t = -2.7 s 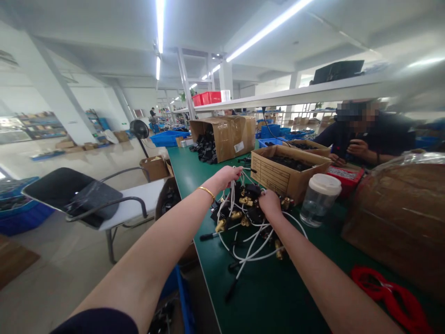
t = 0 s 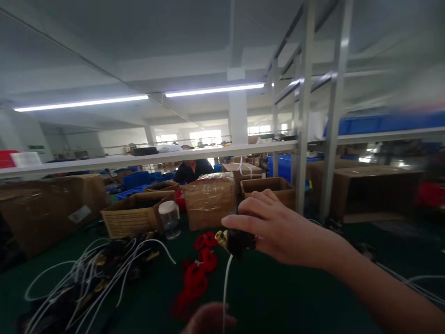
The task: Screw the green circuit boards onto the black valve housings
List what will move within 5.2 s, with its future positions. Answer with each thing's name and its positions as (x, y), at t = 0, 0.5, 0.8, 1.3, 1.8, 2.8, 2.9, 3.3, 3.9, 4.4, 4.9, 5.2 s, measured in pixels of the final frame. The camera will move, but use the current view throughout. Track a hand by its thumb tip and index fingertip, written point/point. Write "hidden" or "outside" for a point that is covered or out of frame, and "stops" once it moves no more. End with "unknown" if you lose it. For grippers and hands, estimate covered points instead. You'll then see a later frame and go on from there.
black valve housing with green circuit board and white cable: (238, 241) (242, 252) (243, 255) (242, 263) (251, 270) stops
thin red sealing ring: hidden hidden hidden hidden hidden hidden hidden (197, 290) (249, 273) (256, 272) (256, 269) (253, 263)
right hand: (251, 233)/(222, 228) (246, 250)/(245, 253) (246, 275)/(240, 277) (265, 268)/(256, 264) (269, 269)/(265, 272) (269, 267)/(263, 262) (270, 268)/(264, 263) (270, 268)/(264, 262) (261, 273)/(252, 264) (260, 272)/(257, 269) (260, 265)/(261, 268) (258, 259)/(258, 260)

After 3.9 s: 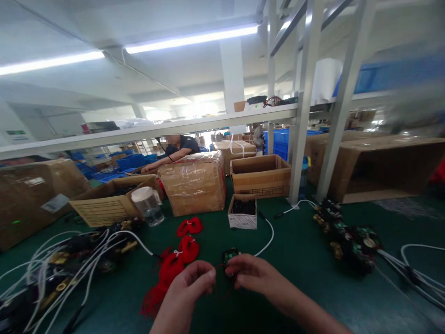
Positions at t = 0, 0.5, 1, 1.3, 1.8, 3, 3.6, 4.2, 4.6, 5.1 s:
thin red sealing ring: (220, 282) (232, 275) (232, 272) (230, 264) (230, 266) (230, 262) (231, 260) (231, 259) (231, 259) (231, 255)
left hand: (217, 271)/(214, 274) (228, 268)/(225, 273) (225, 266)/(227, 270) (226, 262)/(228, 258) (227, 264)/(228, 269) (220, 259)/(223, 263) (221, 255)/(224, 257) (220, 259)/(225, 252) (218, 259)/(223, 252) (221, 254)/(225, 252)
right hand: (236, 283)/(228, 266) (238, 274)/(236, 268) (237, 267)/(239, 270) (235, 260)/(236, 261) (235, 265)/(234, 264) (239, 260)/(237, 260) (238, 254)/(237, 256) (239, 256)/(239, 257) (239, 257)/(239, 258) (239, 252)/(238, 253)

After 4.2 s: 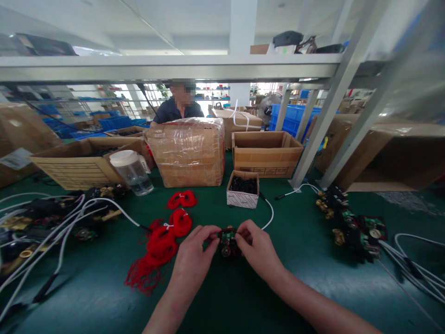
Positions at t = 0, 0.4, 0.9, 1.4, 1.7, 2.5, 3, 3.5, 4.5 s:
left hand: (216, 239)/(222, 232) (214, 238)/(220, 231) (218, 234)/(222, 231) (220, 233)/(222, 230) (220, 231)/(222, 231) (218, 236)/(222, 232) (216, 251)/(222, 232) (224, 258)/(222, 232) (225, 264)/(221, 227)
right hand: (237, 237)/(237, 237) (237, 237)/(237, 238) (237, 232)/(237, 233) (236, 231)/(235, 231) (237, 230)/(234, 232) (237, 233)/(232, 231) (240, 251)/(232, 229) (237, 254)/(230, 230) (233, 187)/(235, 183)

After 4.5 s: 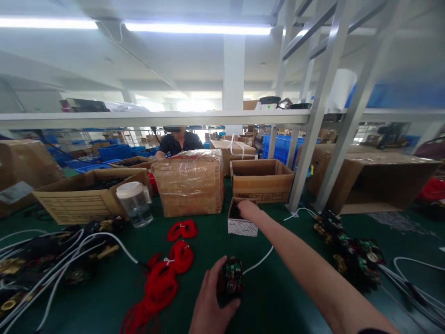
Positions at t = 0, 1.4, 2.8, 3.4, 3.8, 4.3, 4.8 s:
small black plastic part: hidden hidden (263, 285) (253, 282) (243, 278) hidden hidden
right hand: (234, 215)/(236, 211) (236, 210)/(238, 206) (263, 290)/(257, 285) (254, 283)/(251, 278) (247, 279)/(241, 281) (243, 279)/(239, 285) (243, 280)/(236, 287)

